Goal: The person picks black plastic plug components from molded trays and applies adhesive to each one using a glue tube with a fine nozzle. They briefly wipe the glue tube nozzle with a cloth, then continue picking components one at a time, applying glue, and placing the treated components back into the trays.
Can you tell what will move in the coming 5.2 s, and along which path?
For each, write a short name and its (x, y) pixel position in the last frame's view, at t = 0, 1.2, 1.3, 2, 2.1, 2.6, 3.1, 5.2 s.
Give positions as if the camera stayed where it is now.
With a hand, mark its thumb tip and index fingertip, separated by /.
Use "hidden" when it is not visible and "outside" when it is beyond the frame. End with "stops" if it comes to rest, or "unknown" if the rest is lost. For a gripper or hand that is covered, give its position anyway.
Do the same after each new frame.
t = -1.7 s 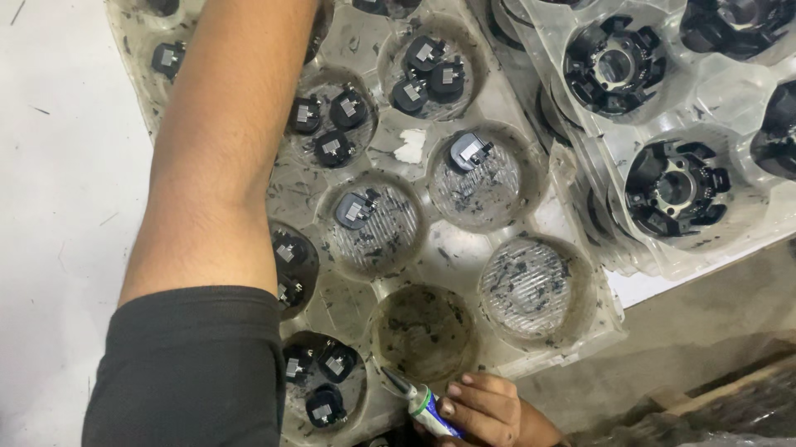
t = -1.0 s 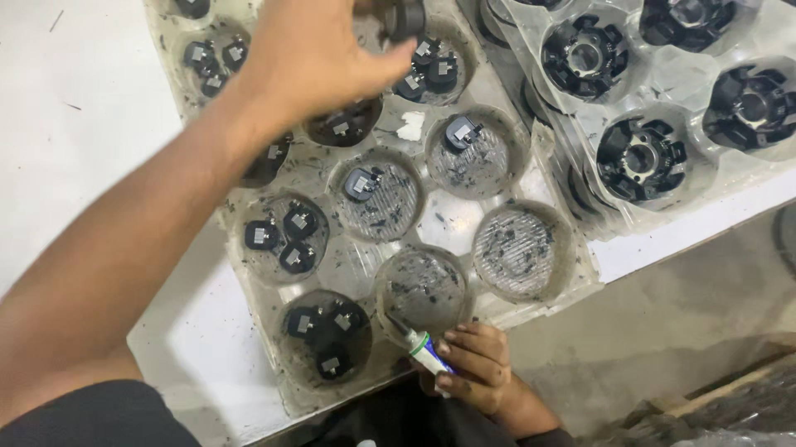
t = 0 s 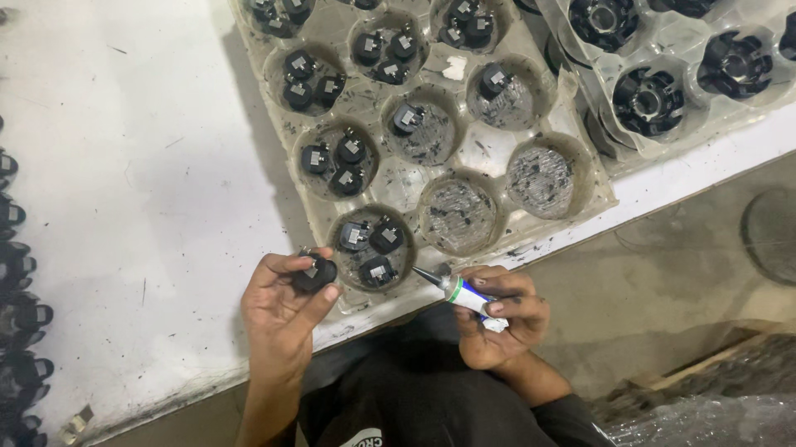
glue tube with nozzle: (465, 296) (405, 351) (404, 351) (414, 357) (417, 356) (427, 357) (424, 350) (487, 260)
black plastic plug component: (313, 273) (324, 318) (324, 319) (340, 321) (340, 321) (353, 320) (373, 327) hidden
left hand: (332, 291)/(307, 260) (336, 332)/(317, 291) (337, 333)/(318, 292) (352, 340)/(335, 296) (353, 339)/(336, 294) (370, 342)/(351, 294) (370, 351)/(374, 305) unknown
right hand: (462, 308)/(498, 306) (391, 362)/(422, 368) (392, 361)/(419, 371) (406, 358)/(424, 375) (411, 358)/(427, 373) (420, 360)/(445, 374) (414, 348)/(449, 366) (488, 252)/(502, 250)

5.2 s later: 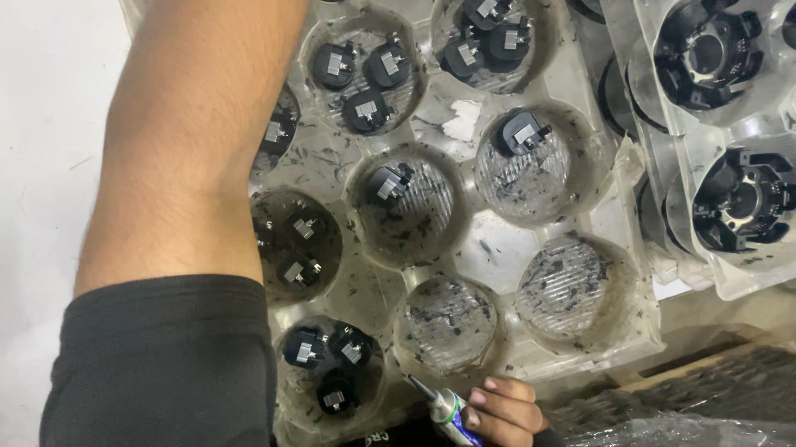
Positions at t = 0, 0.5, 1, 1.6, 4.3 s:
glue tube with nozzle: (453, 417) (448, 410) (444, 428) outside outside
right hand: (456, 399)/(473, 410) (451, 397)/(470, 407) (427, 425)/outside outside outside

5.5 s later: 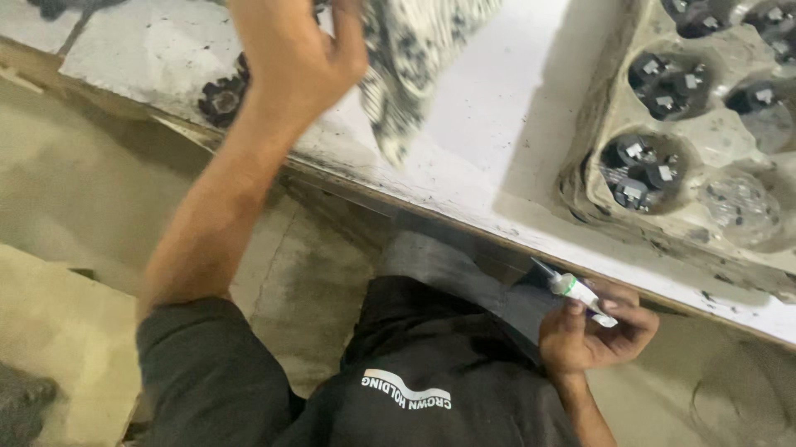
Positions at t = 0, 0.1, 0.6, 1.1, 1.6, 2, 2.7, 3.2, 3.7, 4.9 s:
glue tube with nozzle: (577, 292) (586, 302) (591, 293) (563, 273) (546, 228) (532, 240) (520, 259) (511, 273) (504, 277) (505, 283)
stained white cloth: (417, 52) (483, 104) (499, 163) (500, 175) (514, 191) (508, 205) (517, 221) (516, 231) (507, 237) (518, 247)
left hand: (382, 17)/(372, 14) (447, 54)/(435, 51) (499, 184)/(502, 174) (483, 188)/(476, 165) (495, 215)/(493, 187) (495, 222)/(498, 194) (499, 229)/(504, 206) (506, 235)/(508, 215) (501, 240)/(505, 221) (512, 252)/(514, 231)
right hand: (578, 299)/(614, 307) (584, 308)/(622, 319) (590, 299)/(623, 310) (561, 278)/(590, 284) (539, 229)/(559, 226) (518, 236)/(534, 232) (536, 249)/(539, 251) (529, 273)/(521, 264) (497, 288)/(496, 275) (505, 290)/(501, 285)

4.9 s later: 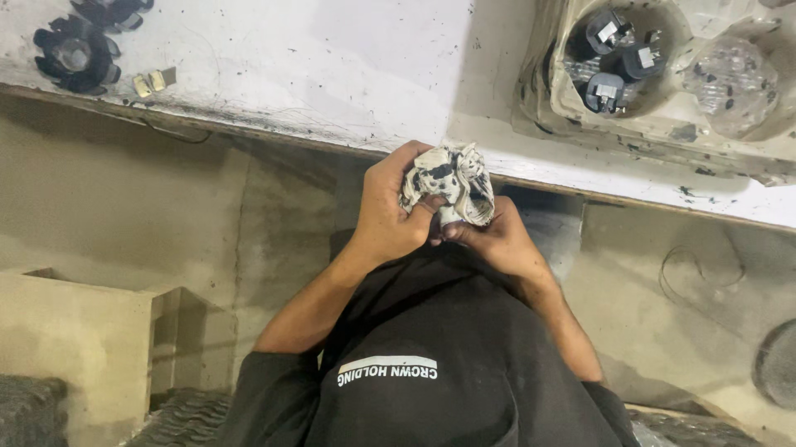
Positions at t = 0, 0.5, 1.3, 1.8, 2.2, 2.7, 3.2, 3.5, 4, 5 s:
glue tube with nozzle: (448, 219) (457, 226) (461, 224) (458, 227) (451, 221) (451, 223) (455, 226) (472, 231) (500, 218) hidden
stained white cloth: (448, 183) (456, 174) (468, 187) (464, 187) (453, 179) (457, 183) (466, 189) (457, 174) (470, 187) (464, 186)
left hand: (442, 189)/(441, 163) (454, 183)/(450, 160) (461, 195)/(457, 170) (466, 196)/(458, 169) (451, 189)/(445, 163) (455, 191)/(449, 161) (456, 193)/(452, 170) (443, 187)/(437, 152) (462, 202)/(449, 167) (461, 186)/(443, 156)
right hand: (449, 227)/(444, 222) (471, 214)/(459, 216) (462, 232)/(458, 225) (462, 227)/(455, 222) (458, 234)/(451, 224) (464, 230)/(459, 232) (467, 229)/(462, 232) (481, 248)/(464, 230) (485, 231)/(488, 220) (488, 196)/(485, 180)

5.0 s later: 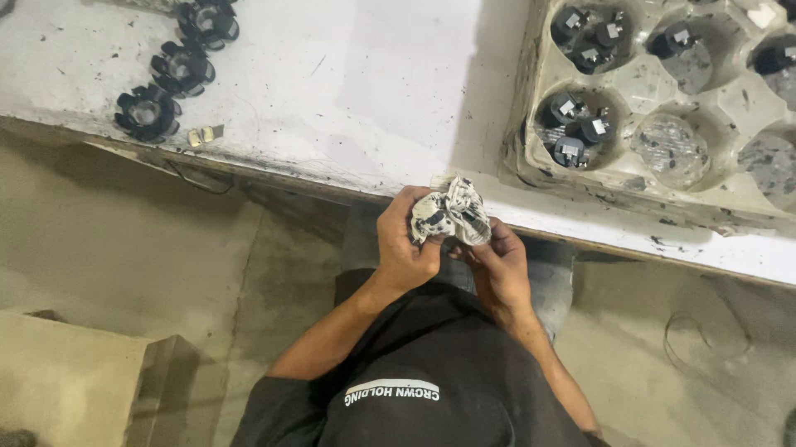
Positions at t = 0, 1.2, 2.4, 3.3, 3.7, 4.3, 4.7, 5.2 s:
glue tube with nozzle: hidden (505, 228) (467, 216) (467, 219) (460, 217) (364, 140) (371, 143) (371, 144)
stained white cloth: (450, 214) (440, 212) outside stops
left hand: (450, 221)/(436, 197) (421, 227)/(438, 201) (130, 20)/outside (468, 237)/(453, 204) (464, 228)/(457, 203) (376, 143)/(364, 124) (380, 145)/(357, 121) (379, 146)/(363, 128)
right hand: (476, 238)/(474, 225) (495, 234)/(502, 221) (482, 215)/(471, 202) (484, 224)/(473, 210) (475, 226)/(470, 213) (489, 212)/(496, 202) (498, 209)/(507, 199) (496, 210)/(500, 203)

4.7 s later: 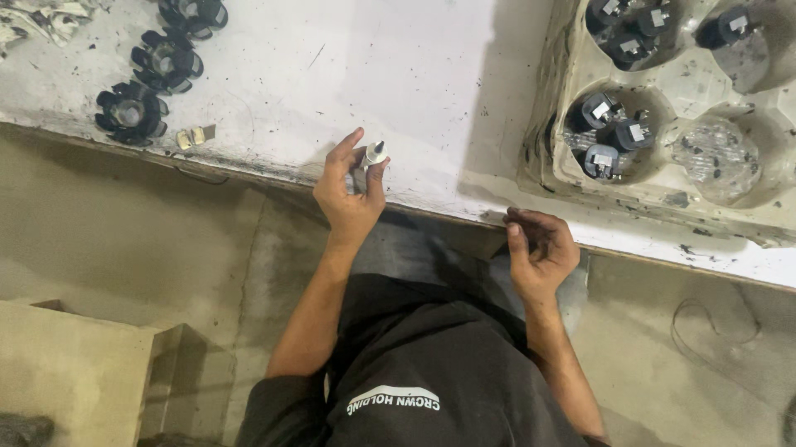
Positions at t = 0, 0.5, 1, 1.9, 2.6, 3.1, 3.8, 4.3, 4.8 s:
left hand: (384, 156)/(358, 131) (383, 159)/(366, 139) (384, 160)/(367, 142) stops
right hand: (515, 225)/(525, 215) (512, 226)/(517, 218) (512, 226)/(517, 220) (512, 228)/(517, 222) (512, 228)/(516, 224) stops

